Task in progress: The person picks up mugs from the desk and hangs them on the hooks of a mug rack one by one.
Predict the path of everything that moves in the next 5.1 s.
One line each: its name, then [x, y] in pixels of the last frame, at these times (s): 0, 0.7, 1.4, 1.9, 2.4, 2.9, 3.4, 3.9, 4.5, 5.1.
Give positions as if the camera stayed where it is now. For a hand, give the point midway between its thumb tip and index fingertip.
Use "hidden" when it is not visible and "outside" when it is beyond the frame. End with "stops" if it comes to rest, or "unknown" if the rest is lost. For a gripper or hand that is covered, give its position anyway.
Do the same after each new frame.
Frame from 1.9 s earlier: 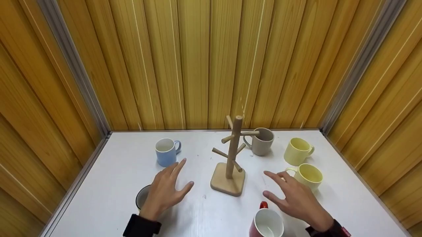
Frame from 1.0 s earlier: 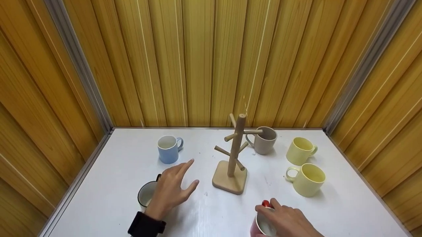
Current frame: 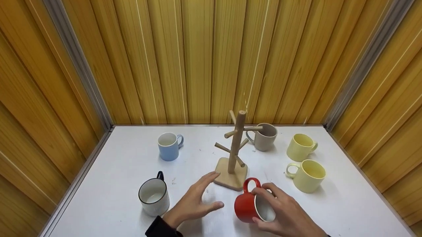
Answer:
red mug with white interior: [253, 206] [238, 196] [236, 190] [237, 188] [239, 186] [239, 184] [239, 181] [237, 178] [236, 176] [236, 174]
left hand: [226, 189] [236, 194] [234, 190] [236, 189] [237, 187] [238, 185] [237, 183] [236, 180] [235, 178] [235, 177]
right hand: [254, 208] [246, 202] [250, 190] [252, 190] [253, 187] [253, 184] [252, 182] [251, 179] [249, 177] [249, 175]

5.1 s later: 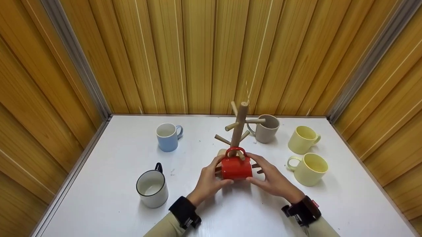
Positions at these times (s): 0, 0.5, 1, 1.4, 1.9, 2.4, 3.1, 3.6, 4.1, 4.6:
left hand: [234, 170] [234, 169] [233, 170] [234, 170] [235, 167] [237, 160] [243, 151] stops
right hand: [249, 169] [250, 168] [250, 167] [251, 166] [252, 165] [257, 160] [257, 146] [250, 134] [245, 135] [246, 138]

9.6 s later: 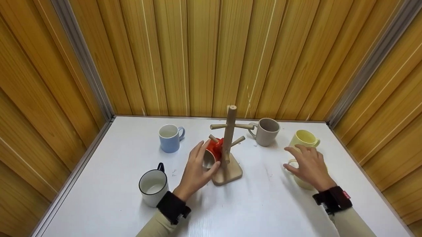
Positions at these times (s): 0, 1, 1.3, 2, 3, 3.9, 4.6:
pale yellow mug: [305, 175] [303, 174] [302, 173] [292, 170] [254, 178] [238, 182] [237, 179]
left hand: [218, 153] [216, 157] [216, 157] [217, 160] [233, 179] [238, 186] [235, 184]
right hand: [289, 160] [302, 167] [302, 167] [294, 164] [257, 172] [242, 177] [245, 177]

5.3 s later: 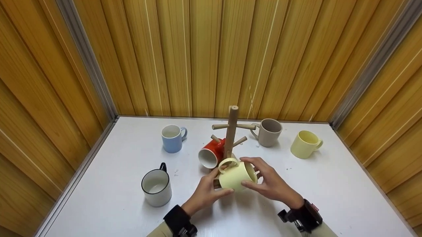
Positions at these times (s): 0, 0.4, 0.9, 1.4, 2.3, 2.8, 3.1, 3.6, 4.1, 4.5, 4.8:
pale yellow mug: [237, 175] [235, 174] [234, 171] [234, 169] [233, 168] [232, 168] [232, 169] [231, 169] [235, 170] stops
left hand: [234, 180] [233, 178] [232, 177] [232, 174] [230, 174] [226, 172] [224, 168] [226, 162] [232, 153] [233, 150] [234, 150]
right hand: [245, 173] [243, 171] [242, 167] [242, 165] [241, 164] [241, 165] [241, 166] [244, 166] [248, 159] [253, 150] [251, 140]

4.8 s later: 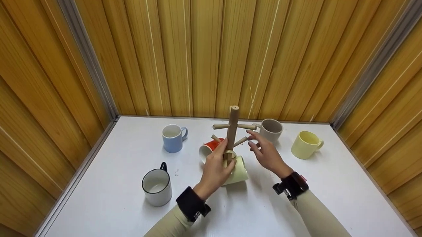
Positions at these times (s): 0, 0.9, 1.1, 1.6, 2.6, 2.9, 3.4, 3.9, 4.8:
red mug with white interior: [209, 149] [209, 149] [209, 149] [212, 144] [234, 143] [238, 145] stops
pale yellow mug: [236, 170] [236, 170] [236, 170] [231, 169] [220, 163] [216, 161] [215, 158] [212, 155] [212, 155]
left hand: [234, 150] [234, 150] [234, 151] [230, 149] [216, 144] [216, 143] stops
right hand: [251, 140] [244, 143] [244, 142] [246, 144] [246, 156] [244, 159] [236, 161] [231, 161] [231, 162]

